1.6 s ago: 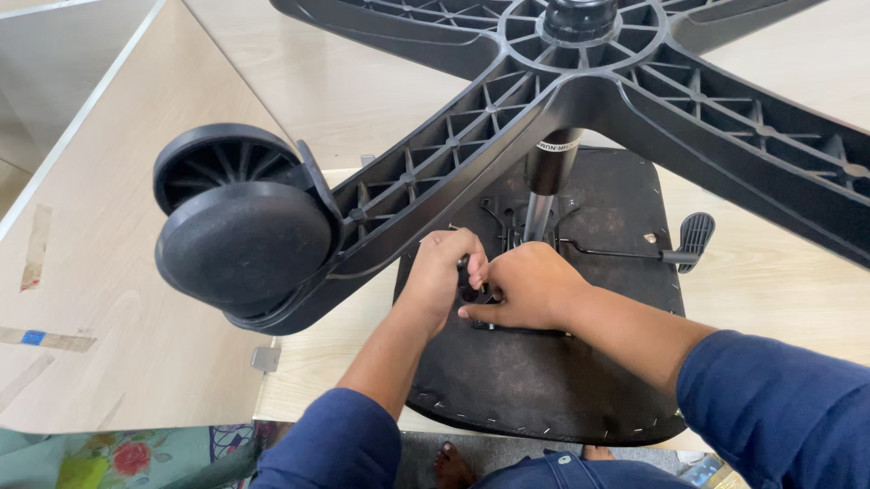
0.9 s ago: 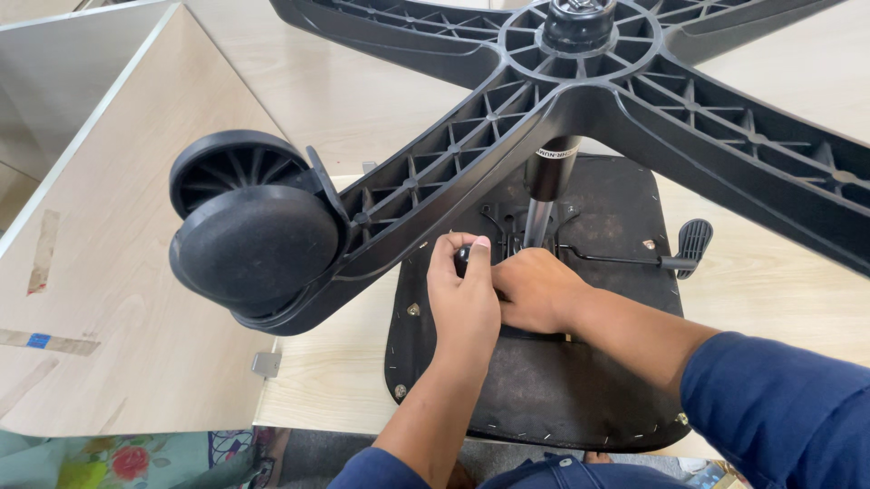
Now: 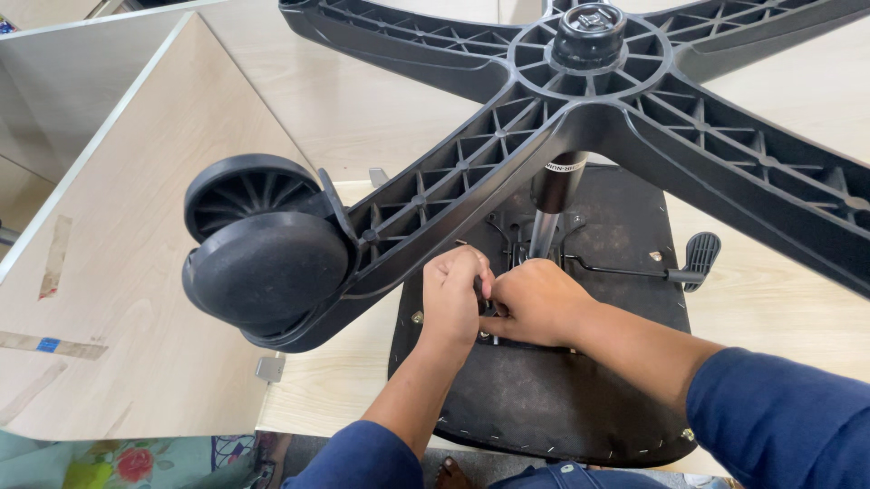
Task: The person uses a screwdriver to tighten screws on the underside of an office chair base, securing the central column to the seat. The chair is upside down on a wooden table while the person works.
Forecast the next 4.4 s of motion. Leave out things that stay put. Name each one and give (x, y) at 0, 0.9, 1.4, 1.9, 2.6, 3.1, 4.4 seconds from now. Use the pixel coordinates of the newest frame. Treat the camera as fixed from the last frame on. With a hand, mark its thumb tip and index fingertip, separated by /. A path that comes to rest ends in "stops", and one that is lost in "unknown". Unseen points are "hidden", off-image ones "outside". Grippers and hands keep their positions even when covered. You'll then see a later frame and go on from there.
black-handled screwdriver: (481, 291) (479, 282) (472, 297) (463, 285) (463, 293) (465, 290) (476, 275)
left hand: (475, 259)/(485, 285) (464, 250)/(476, 255) (473, 264)/(478, 291) (444, 250)/(463, 253) (464, 262)/(471, 283) (442, 238)/(468, 274) (455, 233)/(484, 271)
right hand: (482, 328)/(515, 317) (491, 317)/(497, 304) (492, 318)/(500, 302) (508, 273)/(508, 279) (510, 273)/(509, 279) (509, 277)/(511, 282) (511, 280)/(512, 286)

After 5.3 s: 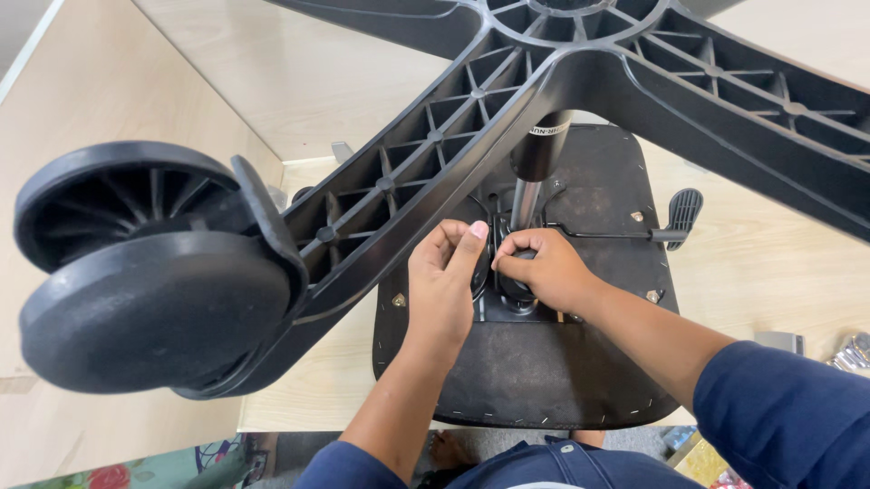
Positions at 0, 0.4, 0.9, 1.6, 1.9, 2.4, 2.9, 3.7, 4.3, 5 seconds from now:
black-handled screwdriver: (481, 265) (472, 253) (470, 281) (446, 260) (436, 274) (447, 258) (444, 277) (454, 264) (537, 258) (674, 236)
left hand: (474, 226)/(479, 240) (458, 219)/(480, 243) (475, 238)/(484, 247) (430, 221)/(450, 251) (432, 231)/(439, 263) (423, 225)/(447, 235) (436, 230)/(444, 260) (448, 214)/(458, 220) (444, 230)/(458, 233) (451, 275)/(449, 261)
right hand: (497, 264)/(499, 271) (502, 268)/(500, 273) (504, 265)/(502, 272) (499, 256)/(494, 261) (498, 255)/(494, 259) (494, 256)/(491, 262) (493, 258)/(490, 262) (484, 279)/(479, 235) (516, 276)/(516, 247) (650, 237)/(648, 235)

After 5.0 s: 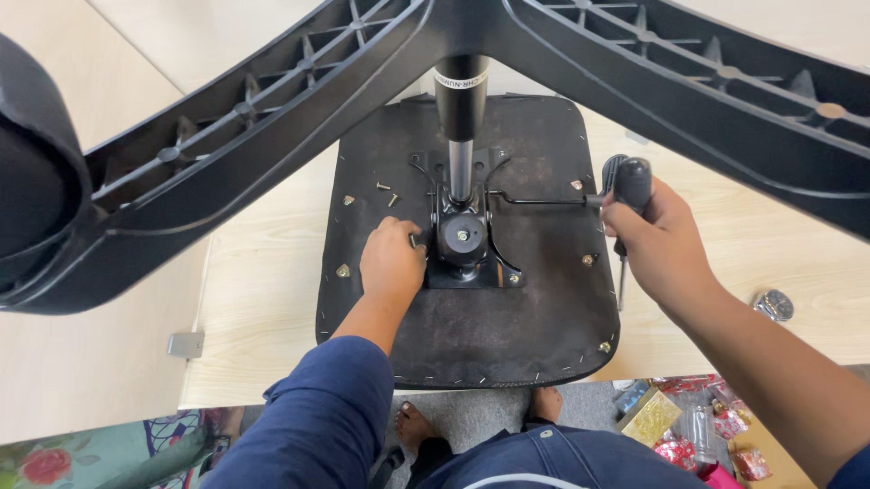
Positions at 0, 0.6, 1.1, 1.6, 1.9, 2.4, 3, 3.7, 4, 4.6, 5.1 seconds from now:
black office chair: (461, 109) (461, 111) (443, 110) (436, 115) (412, 117) (389, 128) (413, 142) (463, 126) (475, 120) (490, 106) (478, 100)
black-handled screwdriver: (628, 206) (607, 210) (601, 203) (596, 197) (593, 194) (544, 264) (533, 311) (499, 325) (503, 315) (664, 223) (687, 205)
left hand: (420, 252)/(418, 237) (408, 229)/(415, 219) (488, 208)/(425, 199) (456, 235)/(429, 220) (445, 231)/(416, 209) (399, 229)/(336, 236) (402, 225)/(349, 230) (432, 196)/(385, 179) (440, 194)/(395, 175) (446, 186)/(402, 171) (443, 198)/(406, 152)
right hand: (606, 208)/(605, 206) (586, 223)/(594, 196) (586, 187)/(588, 174) (585, 186)/(585, 174) (575, 211)/(575, 200) (540, 284)/(553, 276) (539, 330)/(546, 322) (499, 348)/(508, 339) (487, 333)/(501, 323) (696, 252)/(640, 203) (779, 215)/(653, 198)

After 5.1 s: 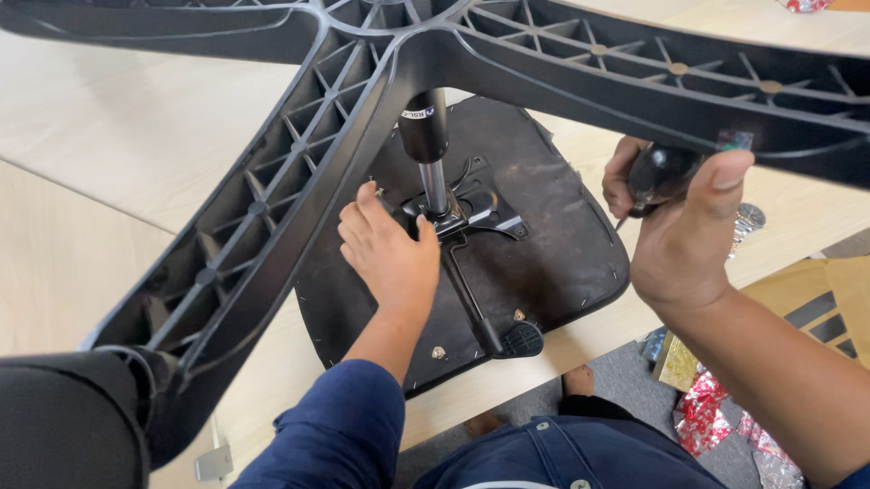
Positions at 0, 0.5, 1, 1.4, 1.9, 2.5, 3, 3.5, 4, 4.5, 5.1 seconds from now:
black office chair: (423, 132) (384, 175) stops
black-handled screwdriver: (657, 178) (589, 195) (561, 210) (558, 215) (565, 207) (553, 218) (536, 212) (550, 212) (552, 210) (528, 190) (515, 201)
small metal screw: hidden hidden (464, 253) (476, 249) (491, 244) hidden hidden (492, 265) stops
left hand: (421, 222)/(372, 188) (448, 227)/(467, 224) (477, 272)/(487, 246) (491, 257)/(481, 247) (487, 247)/(487, 235) (490, 263)/(502, 248) (508, 263)/(520, 243) (497, 265)/(492, 238) (494, 259)/(493, 253) (494, 266)/(493, 259) (495, 268)/(494, 257)
right hand: (748, 172)/(623, 176) (646, 170)/(570, 205) (584, 178)/(552, 194) (576, 187)/(546, 203) (588, 179)/(557, 193) (570, 189)/(543, 208) (546, 177)/(522, 199) (566, 175)/(539, 196) (571, 173)/(543, 190) (560, 142)/(527, 163) (528, 156)/(505, 185)

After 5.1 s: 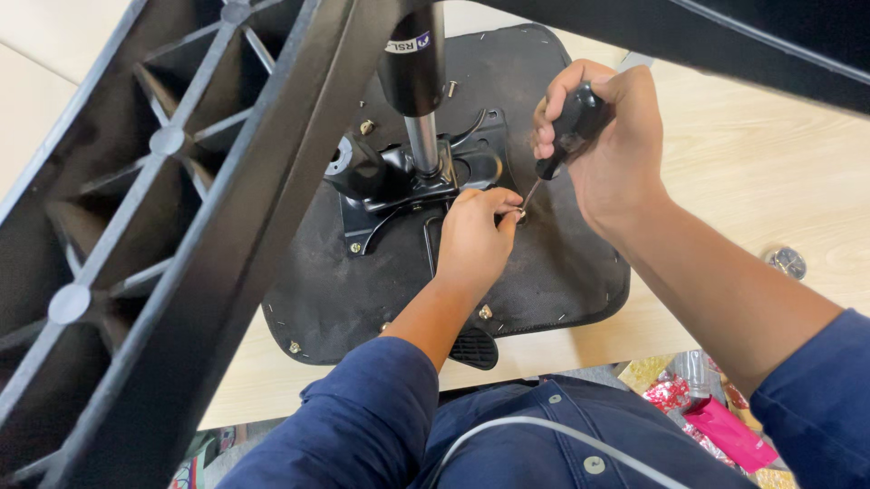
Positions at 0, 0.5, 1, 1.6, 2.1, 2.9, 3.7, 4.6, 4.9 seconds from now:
black-handled screwdriver: (570, 136) (563, 137) (548, 149) (545, 147) (525, 141) (519, 159) (530, 158) (540, 165) (541, 158)
left hand: (515, 214)/(517, 201) (515, 215)/(519, 205) (526, 221)/(518, 215) (522, 219)/(521, 211) (517, 221)/(520, 214) (483, 215)/(484, 186) (469, 230)/(472, 230) stops
right hand: (605, 78)/(563, 113) (588, 88)/(562, 102) (562, 103)/(538, 122) (510, 122)/(528, 142) (505, 115)/(498, 128) (512, 110)/(502, 136) (527, 124)/(527, 131) (540, 117)/(552, 135) (560, 106)/(520, 130)

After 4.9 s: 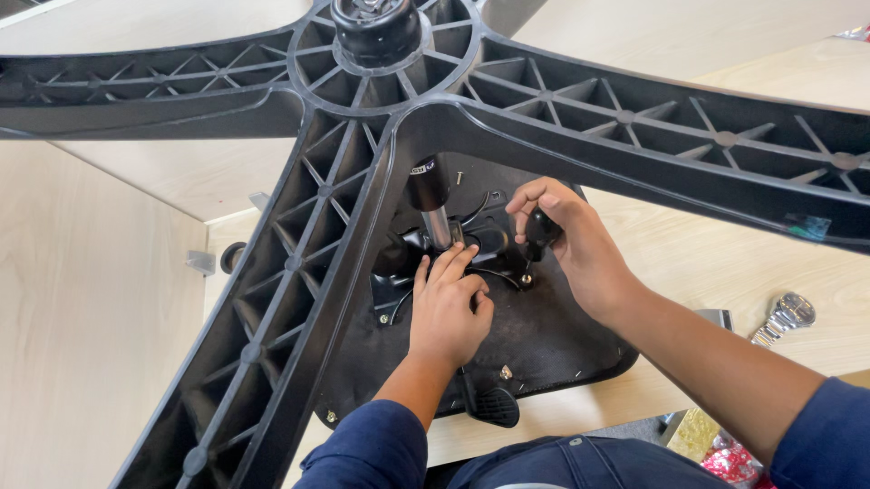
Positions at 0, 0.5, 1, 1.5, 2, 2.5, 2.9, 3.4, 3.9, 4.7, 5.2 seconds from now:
right hand: (547, 193)/(517, 213) (525, 212)/(530, 220) (560, 192)/(521, 203) (533, 207)/(538, 218) (543, 196)/(519, 214) (538, 200)/(525, 218) (534, 204)/(520, 220) (536, 195)/(519, 215) (538, 199)/(549, 213) (529, 200)/(531, 211) (544, 184)/(520, 201)

